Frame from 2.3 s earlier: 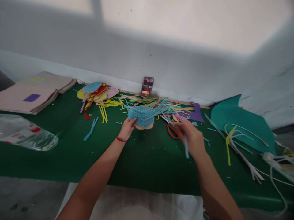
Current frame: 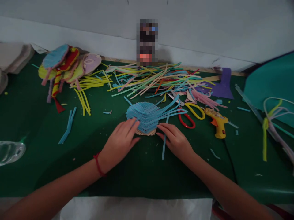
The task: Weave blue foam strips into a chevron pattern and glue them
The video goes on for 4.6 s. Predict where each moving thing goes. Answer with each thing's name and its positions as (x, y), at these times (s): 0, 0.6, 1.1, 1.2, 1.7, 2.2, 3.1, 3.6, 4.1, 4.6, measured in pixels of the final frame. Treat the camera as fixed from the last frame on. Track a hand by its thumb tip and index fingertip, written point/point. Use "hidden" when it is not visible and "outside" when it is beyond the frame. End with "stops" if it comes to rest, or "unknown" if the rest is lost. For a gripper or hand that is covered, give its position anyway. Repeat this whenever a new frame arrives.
short blue strip: (165, 138) (161, 143) (161, 143) (161, 143) (161, 143) (156, 131) (149, 135) (147, 136) stops
left hand: (137, 137)/(140, 122) (142, 152)/(146, 133) (143, 149)/(146, 131) (143, 148)/(146, 131) (134, 135)/(130, 115) (144, 140)/(148, 126) (134, 135)/(141, 130) (145, 152)/(141, 134) (144, 148)/(138, 129) (144, 148)/(140, 129)
right hand: (160, 135)/(154, 126) (154, 139)/(149, 126) (153, 140)/(146, 129) (153, 140)/(147, 129) (154, 139)/(151, 124) (163, 130)/(158, 112) (153, 135)/(152, 139) (150, 136)/(150, 141) (150, 134)/(149, 140) (150, 135)/(149, 139)

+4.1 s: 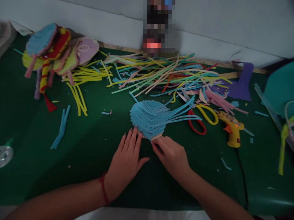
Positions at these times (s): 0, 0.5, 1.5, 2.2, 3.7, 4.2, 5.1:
yellow hot glue gun: (233, 126) (233, 126) (233, 126) (233, 126) (233, 126) (233, 126) (240, 124)
left hand: (148, 156)/(142, 134) (148, 155)/(144, 134) (150, 155)/(147, 135) (150, 155)/(147, 135) (150, 156)/(151, 136) unknown
right hand: (156, 142)/(155, 148) (155, 143)/(154, 146) (156, 143)/(151, 139) (156, 141)/(152, 141) (171, 135)/(163, 134) (180, 135)/(171, 132) (243, 129)/(242, 134)

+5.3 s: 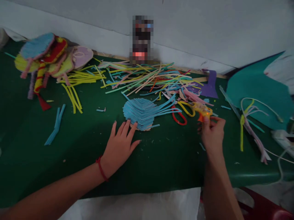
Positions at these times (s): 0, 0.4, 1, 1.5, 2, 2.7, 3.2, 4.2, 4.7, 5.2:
short blue strip: (143, 130) (143, 130) (141, 130) (141, 130) (143, 141) stops
yellow hot glue gun: (205, 112) (173, 120) (169, 122) (168, 122) (174, 122) (166, 127) (167, 127) (173, 126) (176, 125) (158, 117)
left hand: (139, 139)/(137, 124) (131, 130)/(132, 121) (124, 120)/(124, 118) (125, 119)/(125, 119) (129, 127)/(127, 129) (128, 123)/(132, 118) (128, 123)/(132, 118) (128, 123)/(132, 118) (126, 122)/(132, 119) (119, 116)/(126, 110)
right hand: (204, 117)/(208, 117) (167, 130)/(177, 123) (159, 132)/(172, 126) (159, 133)/(171, 126) (166, 133)/(177, 126) (163, 136)/(171, 130) (164, 136)/(171, 130) (170, 135)/(178, 131) (173, 135)/(181, 131) (158, 129)/(164, 122)

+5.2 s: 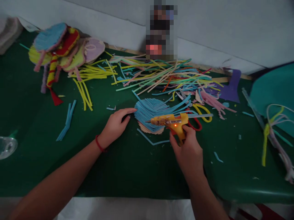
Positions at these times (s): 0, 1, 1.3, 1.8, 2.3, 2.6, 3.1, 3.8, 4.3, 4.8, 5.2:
yellow hot glue gun: (175, 122) (163, 122) (164, 124) (168, 127) (170, 128) (167, 125) (171, 130) (177, 136) (179, 138) (213, 134) (215, 124)
right hand: (172, 134)/(179, 127) (164, 134)/(168, 126) (165, 136)/(169, 129) (169, 140)/(173, 132) (171, 141)/(175, 134) (168, 138)/(171, 131) (172, 143)/(175, 135) (177, 148)/(181, 141) (180, 150)/(183, 143) (204, 143)/(217, 139) (208, 131)/(218, 128)

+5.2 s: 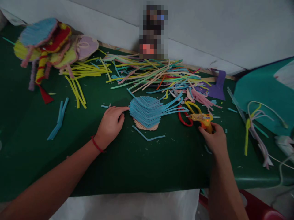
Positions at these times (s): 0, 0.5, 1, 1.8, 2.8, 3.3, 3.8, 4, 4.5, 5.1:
short blue strip: (148, 140) (148, 140) (148, 140) (149, 135) (148, 129) stops
left hand: (124, 114)/(131, 109) (127, 113)/(130, 111) (131, 118)/(134, 113) (132, 120)/(133, 122) (132, 118)/(134, 118) (132, 117)/(133, 116) (145, 143)/(139, 124) (145, 143)/(140, 124) (143, 143)/(143, 126) (142, 143)/(145, 127)
right hand: (199, 126)/(207, 123) (180, 125)/(177, 123) (164, 134)/(161, 136) (165, 128)/(162, 129) (165, 123)/(161, 124) stops

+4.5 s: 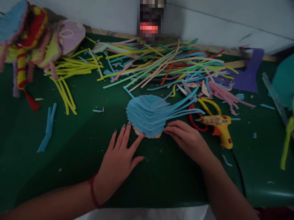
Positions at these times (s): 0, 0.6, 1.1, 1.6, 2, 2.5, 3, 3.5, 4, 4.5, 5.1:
left hand: (142, 154)/(142, 133) (141, 154)/(144, 135) (146, 161)/(147, 139) (152, 162)/(153, 140) (151, 161)/(153, 140) (151, 161)/(153, 139) (150, 160)/(153, 140) (150, 160)/(153, 142) (148, 159)/(150, 138) (149, 160)/(149, 138) (145, 153)/(139, 130)
right hand: (169, 133)/(163, 131) (170, 133)/(162, 131) (163, 143)/(164, 125) (163, 150)/(167, 133) (162, 148)/(163, 130) (162, 146)/(165, 128) (161, 146)/(162, 129) (161, 147)/(162, 129) (152, 152)/(152, 133) stops

